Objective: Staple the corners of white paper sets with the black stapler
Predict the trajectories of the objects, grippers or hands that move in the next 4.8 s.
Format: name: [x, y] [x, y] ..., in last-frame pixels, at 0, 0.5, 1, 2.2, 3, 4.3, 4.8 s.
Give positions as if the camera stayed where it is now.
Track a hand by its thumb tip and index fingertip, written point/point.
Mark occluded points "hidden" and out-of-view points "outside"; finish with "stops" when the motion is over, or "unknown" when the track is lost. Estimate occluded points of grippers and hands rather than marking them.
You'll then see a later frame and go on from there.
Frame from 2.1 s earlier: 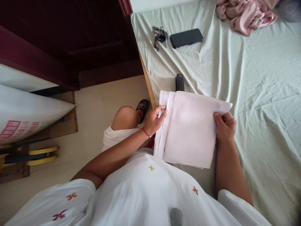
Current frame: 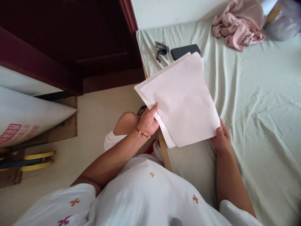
stack of white paper sheets: [181, 100] [179, 99] [199, 105] [204, 104] [199, 107] [202, 122] [198, 114]
left hand: [161, 102]/[160, 102] [158, 101]/[160, 101] [160, 106]/[157, 96] [167, 106]/[164, 102] [165, 102]/[166, 96] [168, 113]/[169, 110] [166, 108]/[163, 116]
right hand: [217, 127]/[211, 116] [203, 123]/[204, 119] [226, 124]/[240, 124] [220, 123]/[227, 115] [215, 124]/[219, 124] unknown

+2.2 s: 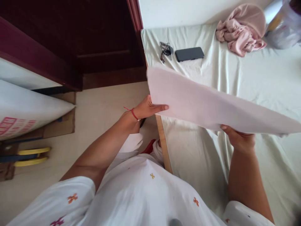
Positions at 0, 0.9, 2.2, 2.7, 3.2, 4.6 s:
stack of white paper sheets: [207, 107] [201, 109] [204, 124] [200, 116] [202, 141] [192, 141]
left hand: [170, 106]/[167, 102] [169, 103]/[169, 96] [171, 114]/[172, 111] [170, 108]/[165, 116] [186, 124]/[166, 124] [181, 121]/[181, 104]
right hand: [221, 125]/[228, 118] [216, 127]/[219, 126] unknown

